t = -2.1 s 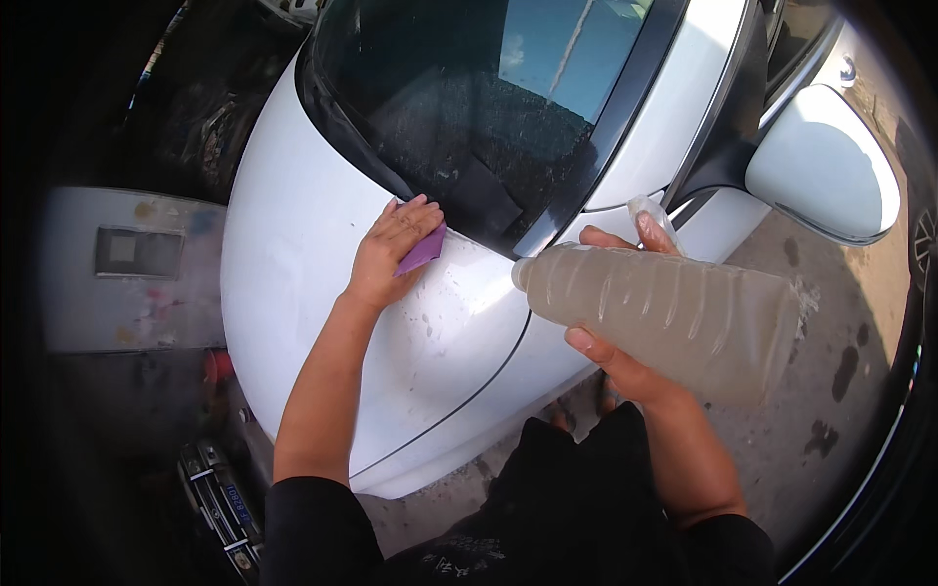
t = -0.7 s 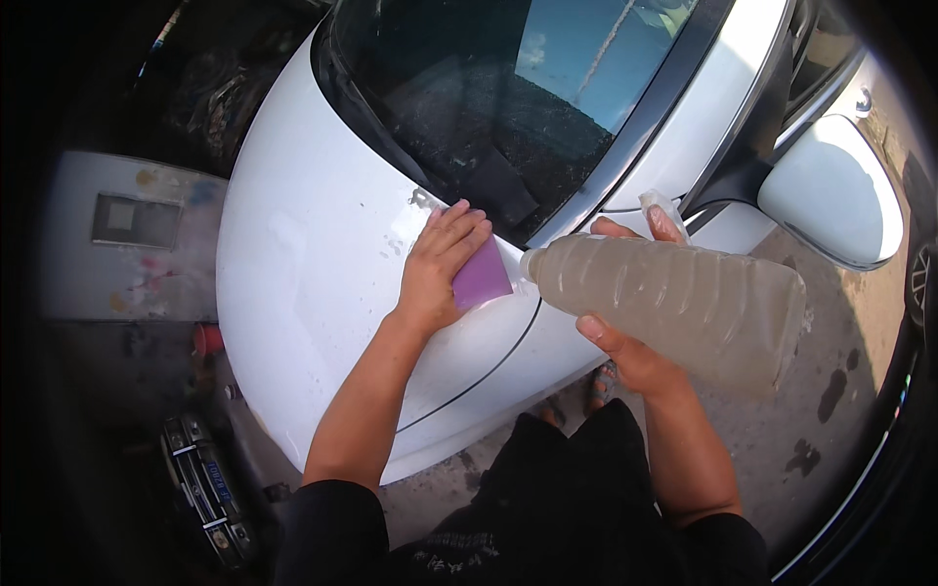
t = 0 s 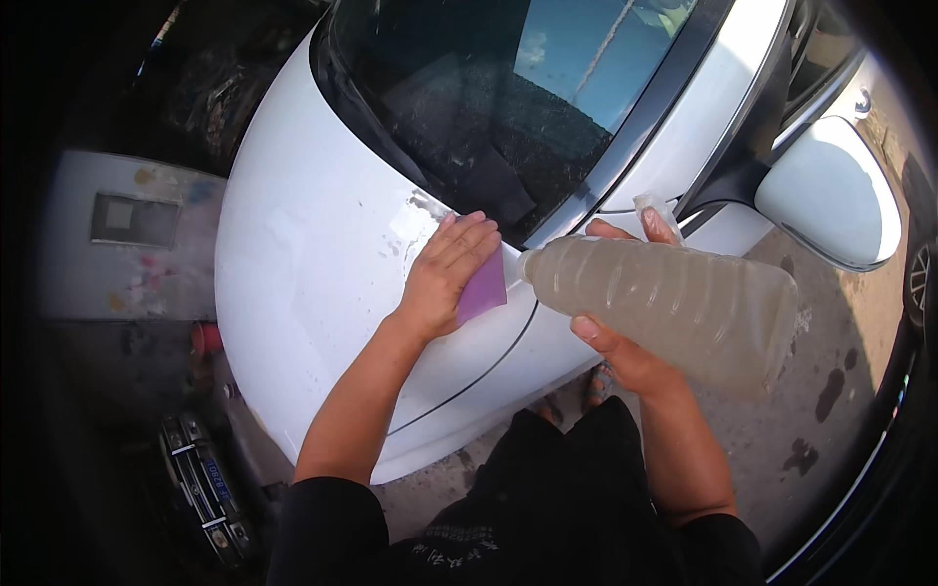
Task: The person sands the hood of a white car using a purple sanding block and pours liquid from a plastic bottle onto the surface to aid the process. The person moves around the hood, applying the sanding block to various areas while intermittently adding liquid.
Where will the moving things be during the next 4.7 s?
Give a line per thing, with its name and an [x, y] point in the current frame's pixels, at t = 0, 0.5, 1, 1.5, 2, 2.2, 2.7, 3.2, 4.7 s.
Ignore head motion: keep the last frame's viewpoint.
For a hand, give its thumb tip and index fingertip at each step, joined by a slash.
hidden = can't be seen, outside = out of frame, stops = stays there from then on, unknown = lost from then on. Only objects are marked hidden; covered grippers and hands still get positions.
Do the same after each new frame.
purple sanding block: [478, 281] [429, 234] [467, 280] [444, 251] [470, 259] [426, 222] [478, 269] [431, 223] [447, 279]
clear plastic bottle: [663, 303] [660, 300] [652, 289] [636, 285] [649, 296] [655, 295] [625, 278] [593, 268] [607, 289]
left hand: [483, 273]/[503, 237] [433, 228]/[465, 212] [477, 277]/[499, 238] [446, 250]/[472, 209] [472, 255]/[491, 225] [434, 226]/[454, 198] [478, 270]/[508, 242] [434, 237]/[464, 208] [452, 255]/[480, 232]
right hand: [568, 329]/[638, 216] [557, 320]/[634, 202] [550, 308]/[624, 191] [541, 306]/[609, 200] [558, 316]/[630, 213] [560, 309]/[634, 207] [529, 291]/[631, 185] [524, 312]/[636, 192] [543, 317]/[630, 207]

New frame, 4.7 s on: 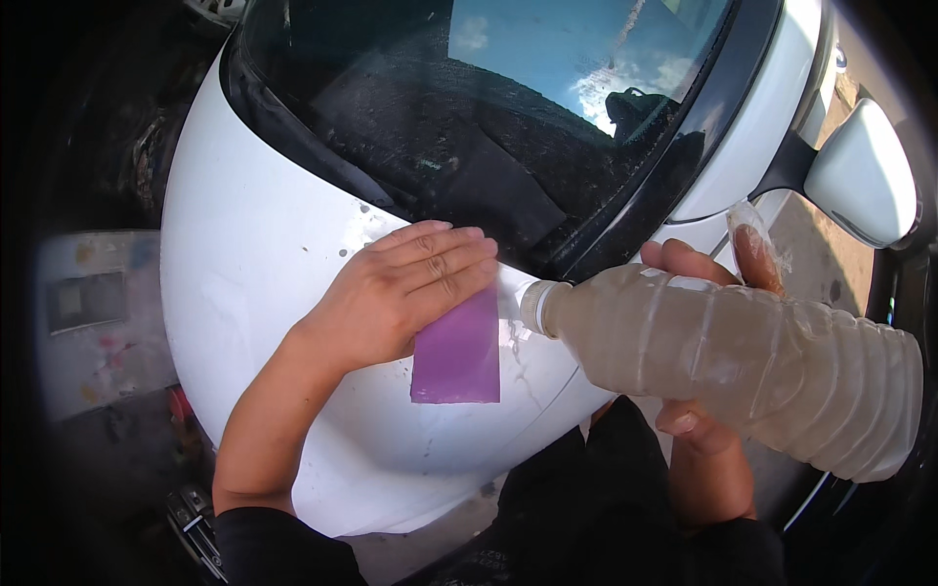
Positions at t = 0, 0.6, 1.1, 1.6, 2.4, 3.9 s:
purple sanding block: [456, 337] [479, 345] [502, 349] [415, 305] [523, 378] [548, 348]
clear plastic bottle: [733, 355] [749, 352] [749, 349] [782, 352] [773, 347] [799, 386]
left hand: [453, 300]/[488, 263] [457, 304]/[495, 266] [491, 316]/[523, 276] [413, 280]/[438, 236] [514, 365]/[529, 316] [529, 350]/[554, 297]
right hand: [653, 407]/[730, 225] [668, 401]/[749, 221] [659, 397]/[749, 214] [690, 404]/[780, 218] [692, 403]/[744, 223] [743, 433]/[790, 287]

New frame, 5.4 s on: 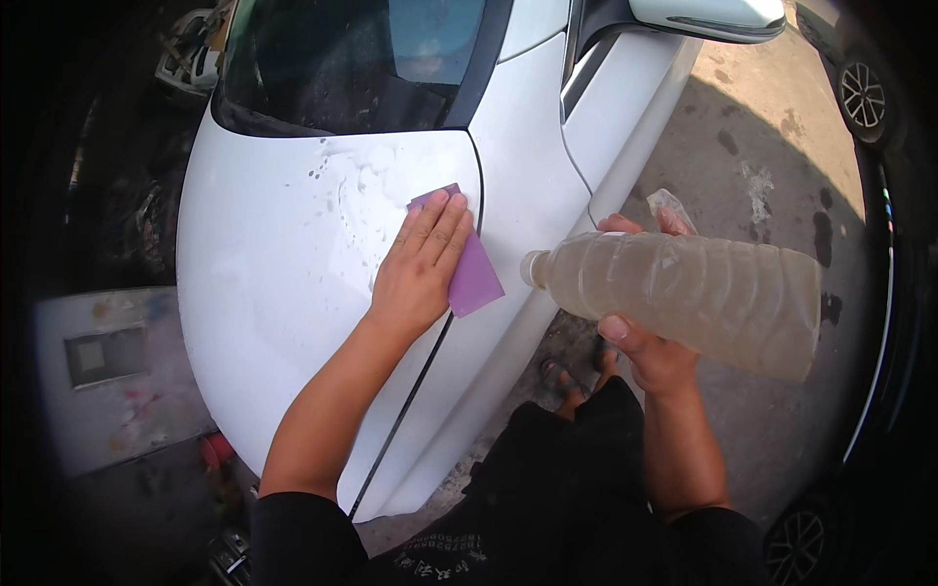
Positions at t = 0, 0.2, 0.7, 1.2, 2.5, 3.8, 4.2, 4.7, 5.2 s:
purple sanding block: [465, 264] [476, 219] [461, 292] [414, 370] [452, 211] [450, 312] [407, 416] [372, 486] [378, 477]
clear plastic bottle: [679, 293] [675, 296] [674, 313] [698, 327] [789, 174] [743, 225] [647, 318] [452, 438] [339, 464]
left hand: [448, 252]/[469, 213] [454, 219]/[475, 175] [445, 280]/[466, 241] [398, 363]/[409, 330] [448, 167]/[434, 193] [453, 310]/[441, 332] [409, 415]/[399, 424] [374, 484]/[368, 492] [374, 481]/[371, 484]
right hand: [599, 331]/[664, 206] [594, 332]/[658, 209] [592, 348]/[655, 224] [610, 371]/[674, 234] [766, 201]/[753, 123] [708, 264]/[712, 164] [594, 375]/[625, 237] [425, 480]/[429, 357] [345, 500]/[315, 409]

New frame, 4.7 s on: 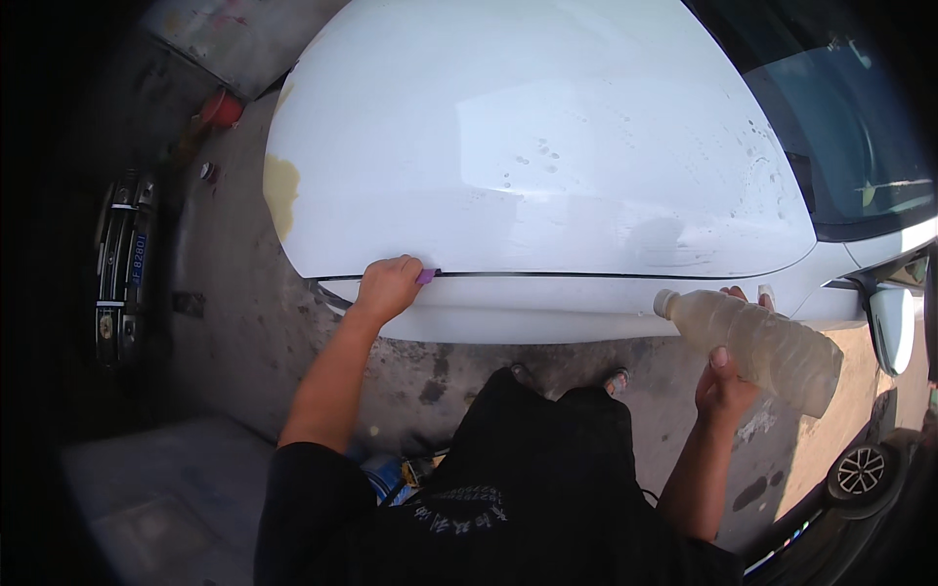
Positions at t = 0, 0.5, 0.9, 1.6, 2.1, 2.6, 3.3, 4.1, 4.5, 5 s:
purple sanding block: [424, 275] [450, 276] [348, 278] [309, 242] [410, 263] [373, 272] [459, 277] [493, 263] [633, 268] [509, 232]
clear plastic bottle: [753, 344] [663, 259] [481, 245] [507, 333] [502, 356] [421, 361] [472, 407] [554, 387] [661, 420] [603, 390]
left hand: [427, 275]/[412, 275] [437, 275]/[433, 273] [339, 282]/[335, 277] [317, 247]/[310, 240] [403, 271]/[425, 243] [370, 272]/[394, 255] [448, 274]/[481, 255] [483, 265]/[516, 239] [612, 273]/[654, 247] [496, 245]/[526, 202]
right hand: [716, 349]/[764, 295] [610, 281]/[666, 203] [424, 269]/[508, 191] [442, 336]/[555, 279] [445, 343]/[554, 308] [375, 326]/[474, 325] [428, 364]/[525, 372] [502, 346]/[602, 343] [618, 376]/[701, 376] [552, 346]/[649, 344]

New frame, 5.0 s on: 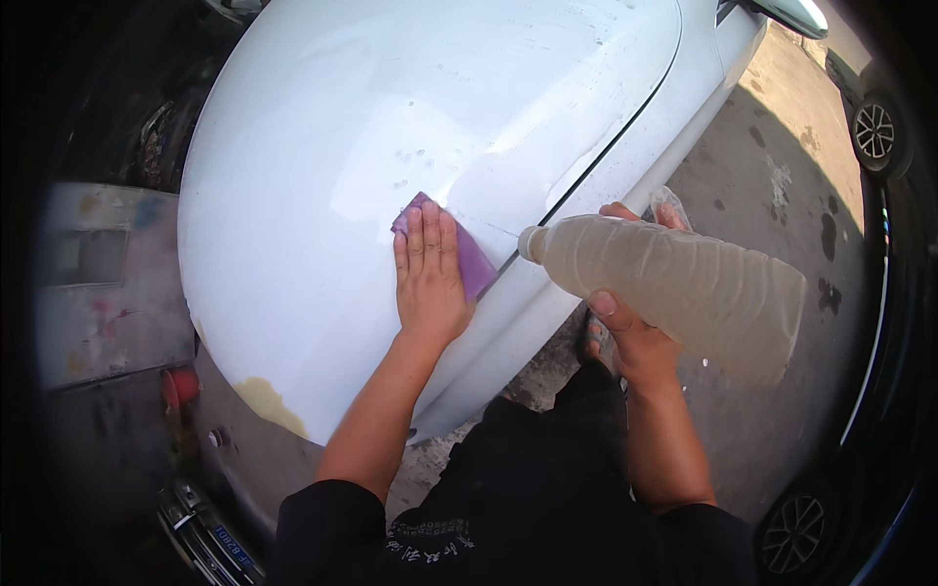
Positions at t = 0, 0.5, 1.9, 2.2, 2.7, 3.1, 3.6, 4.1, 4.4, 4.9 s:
purple sanding block: [457, 251] [341, 348] [352, 298] [336, 301] [345, 320] [313, 333] [293, 309] [322, 321] [299, 316] [278, 313]
clear plastic bottle: [670, 286] [594, 283] [322, 258] [339, 257] [348, 248] [340, 255] [359, 248] [356, 248] [356, 274] [348, 287]
left hand: [460, 271]/[443, 214] [367, 343]/[323, 321] [365, 302]/[314, 299] [356, 306]/[312, 306] [359, 324]/[313, 320] [326, 327]/[293, 328] [304, 300]/[274, 313] [337, 313]/[294, 321] [320, 314]/[276, 317] [300, 315]/[258, 313]
right hand: [589, 299]/[660, 206] [504, 325]/[569, 194] [313, 318]/[315, 210] [327, 322]/[332, 208] [337, 317]/[337, 204] [328, 323]/[329, 203] [339, 314]/[350, 191] [331, 311]/[349, 190] [327, 336]/[351, 203] [316, 345]/[349, 208]

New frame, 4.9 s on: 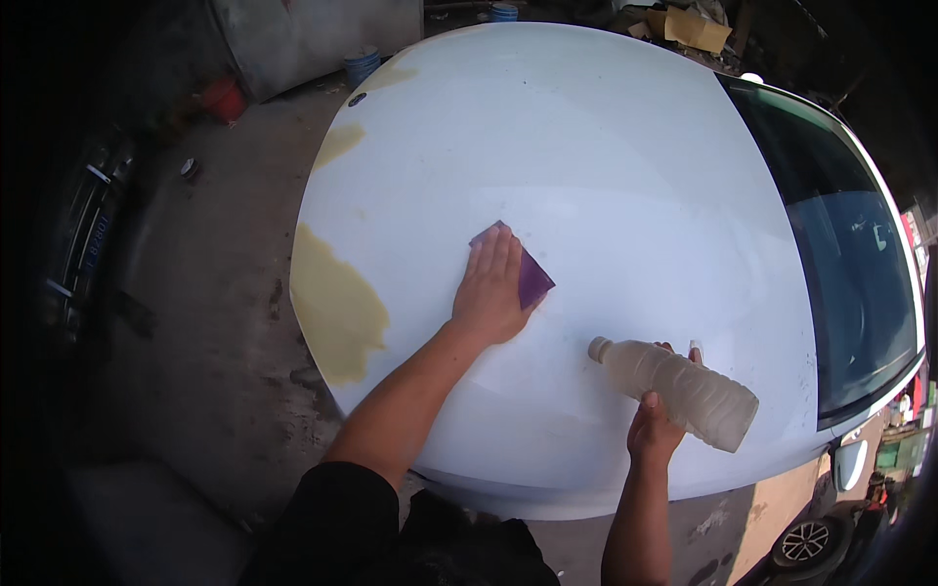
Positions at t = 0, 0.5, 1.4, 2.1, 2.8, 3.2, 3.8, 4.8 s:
purple sanding block: [523, 270] [551, 280] [528, 221] [501, 359] [479, 328] [485, 356] [525, 374] [405, 229]
clear plastic bottle: [677, 388] [677, 396] [675, 397] [686, 433] [679, 421] [684, 408] [686, 407] [638, 323]
left hand: [534, 297]/[508, 243] [552, 300]/[533, 244] [537, 250]/[511, 199] [508, 373]/[486, 315] [498, 350]/[455, 310] [511, 374]/[463, 342] [545, 385]/[498, 343] [440, 246]/[393, 218]
right hand: [652, 394]/[695, 351] [654, 403]/[699, 355] [643, 403]/[694, 357] [651, 447]/[706, 389] [649, 439]/[688, 373] [660, 429]/[690, 359] [662, 429]/[689, 358] [617, 329]/[651, 289]

